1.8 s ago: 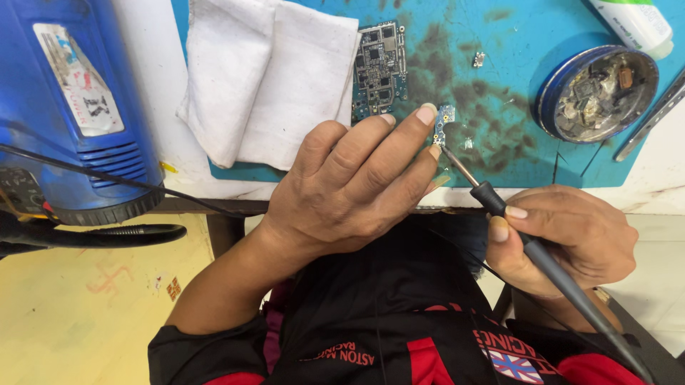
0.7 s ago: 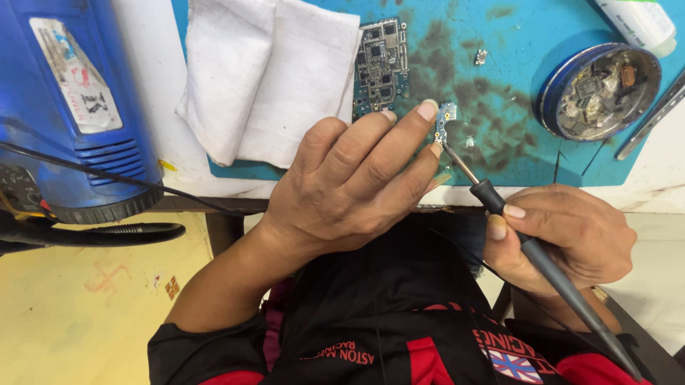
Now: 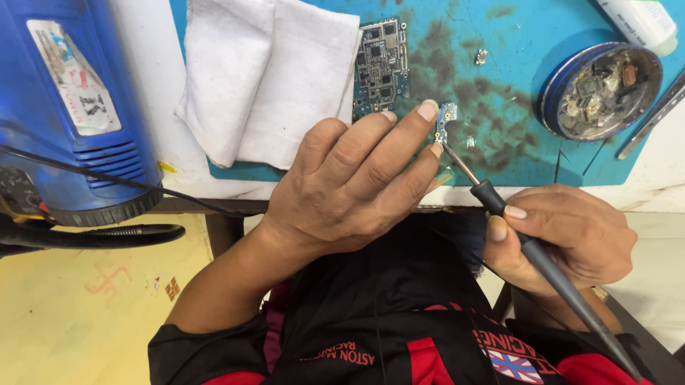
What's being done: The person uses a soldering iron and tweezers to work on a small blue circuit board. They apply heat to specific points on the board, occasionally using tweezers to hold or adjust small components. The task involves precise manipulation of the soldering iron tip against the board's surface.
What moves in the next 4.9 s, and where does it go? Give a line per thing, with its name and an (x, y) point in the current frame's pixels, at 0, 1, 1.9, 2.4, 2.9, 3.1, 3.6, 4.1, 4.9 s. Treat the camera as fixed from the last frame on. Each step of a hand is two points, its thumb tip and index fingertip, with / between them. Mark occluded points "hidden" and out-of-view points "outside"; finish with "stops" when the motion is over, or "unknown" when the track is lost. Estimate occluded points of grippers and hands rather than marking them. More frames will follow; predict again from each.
soldering iron with dark grey handle: (539, 257) (539, 258) (540, 256) (541, 256) (543, 258) (543, 258) (544, 259) (549, 261) (609, 295)
right hand: (494, 208)/(519, 206) (492, 207)/(518, 206) (492, 207)/(520, 205) (491, 209)/(520, 205) (494, 211)/(521, 208) (495, 210)/(522, 207) (495, 210)/(522, 209) (501, 214)/(530, 210) (560, 231)/(578, 228)

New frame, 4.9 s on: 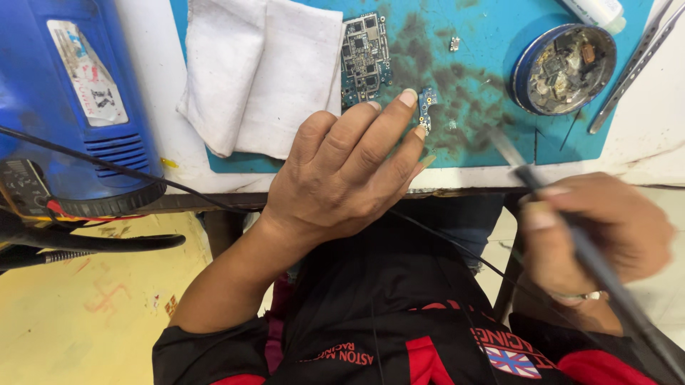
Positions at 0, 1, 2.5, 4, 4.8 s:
soldering iron with dark grey handle: (588, 252) (614, 194) (530, 227) hidden hidden
small blue circuit board: (425, 109) (423, 104) (414, 117) (430, 139) (430, 139)
left hand: (411, 149)/(412, 127) (410, 150)/(410, 126) (407, 161)/(400, 129) (195, 174)/(142, 116) (396, 215)/(341, 142)
right hand: (538, 200)/(553, 194) (583, 150)/(596, 150) (491, 179)/(516, 174) outside outside

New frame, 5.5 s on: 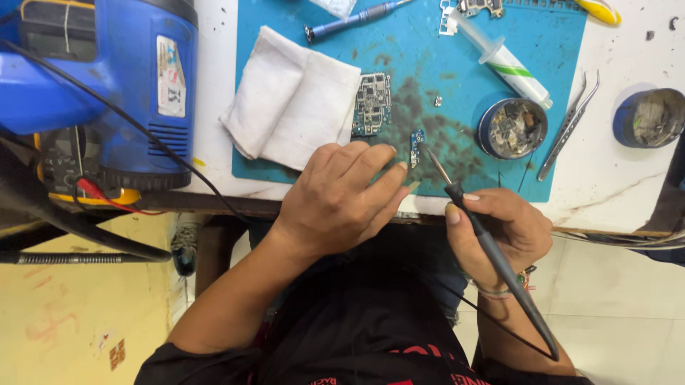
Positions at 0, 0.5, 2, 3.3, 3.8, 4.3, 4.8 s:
soldering iron with dark grey handle: (491, 248) (498, 249) (497, 245) (504, 239) (529, 252) (497, 255) (494, 255)
left hand: (404, 191)/(402, 163) (402, 187)/(405, 158) (399, 187)/(405, 157) (399, 184)/(404, 156) (392, 179)/(437, 131) (400, 179)/(415, 156) (400, 179)/(416, 157)
right hand: (455, 205)/(471, 197) (454, 204)/(469, 201) (450, 201)/(463, 197) (454, 199)/(469, 196) (505, 207)/(517, 204) (464, 208)/(478, 206) (456, 207)/(470, 206)

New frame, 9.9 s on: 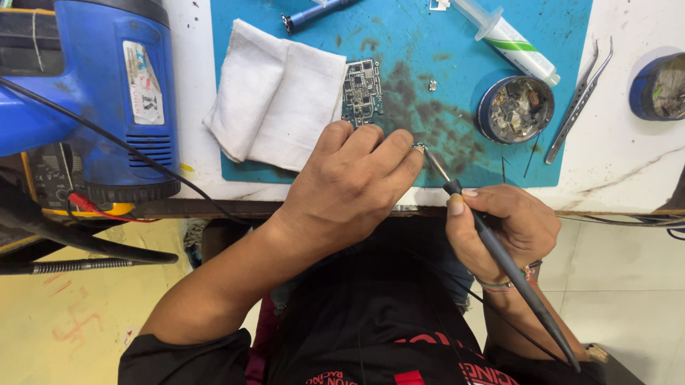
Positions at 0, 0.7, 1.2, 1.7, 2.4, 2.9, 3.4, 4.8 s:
soldering iron with dark grey handle: (498, 251) (507, 258) (585, 189) (572, 187) (552, 272) (559, 270) (505, 256) (495, 257)
curved metal tweezers: (577, 103) (577, 103) (577, 103) (593, 102) (495, 197) (352, 149) (376, 152) (382, 158)
left hand: (402, 171)/(414, 148) (403, 173)/(416, 147) (407, 176)/(404, 157) (381, 161)/(370, 150) (417, 208)/(450, 172) (381, 158)/(381, 131) (410, 153)/(405, 144) (413, 156)/(406, 145)
right hand: (458, 195)/(470, 193) (465, 197)/(478, 198) (561, 148)/(602, 139) (589, 149)/(601, 133) (528, 218)/(560, 239) (554, 243)/(561, 194) (457, 200)/(476, 193) (452, 200)/(467, 197)

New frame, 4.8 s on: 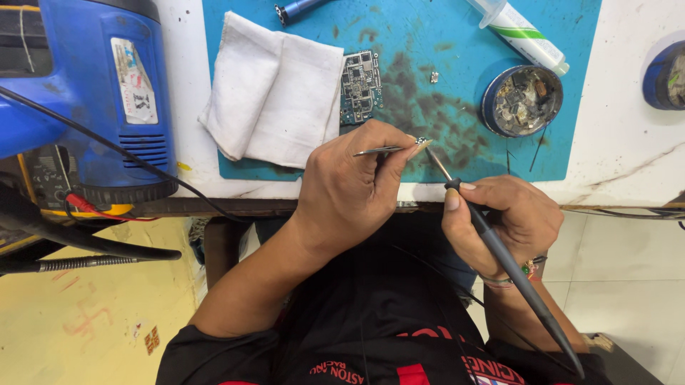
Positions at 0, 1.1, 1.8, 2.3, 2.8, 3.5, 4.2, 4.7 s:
soldering iron with dark grey handle: (499, 250) (456, 200) (447, 203) (521, 240) (503, 251) (486, 250) (477, 250) (477, 251)
small blue circuit board: (418, 141) (401, 148) (399, 148) (415, 144) stops
curved metal tweezers: (380, 151) (306, 156) (314, 157) (369, 149) (375, 148) stops
left hand: (413, 148)/(406, 136) (350, 159)/(331, 143) (360, 156)/(344, 142) (410, 150)/(400, 143) stops
right hand: (454, 193)/(470, 189) (421, 160)/(424, 145) (427, 159)/(425, 155) (487, 190)/(500, 174) (455, 195)/(474, 190) (446, 194)/(464, 192) (442, 193)/(456, 193) (444, 193)/(456, 195)

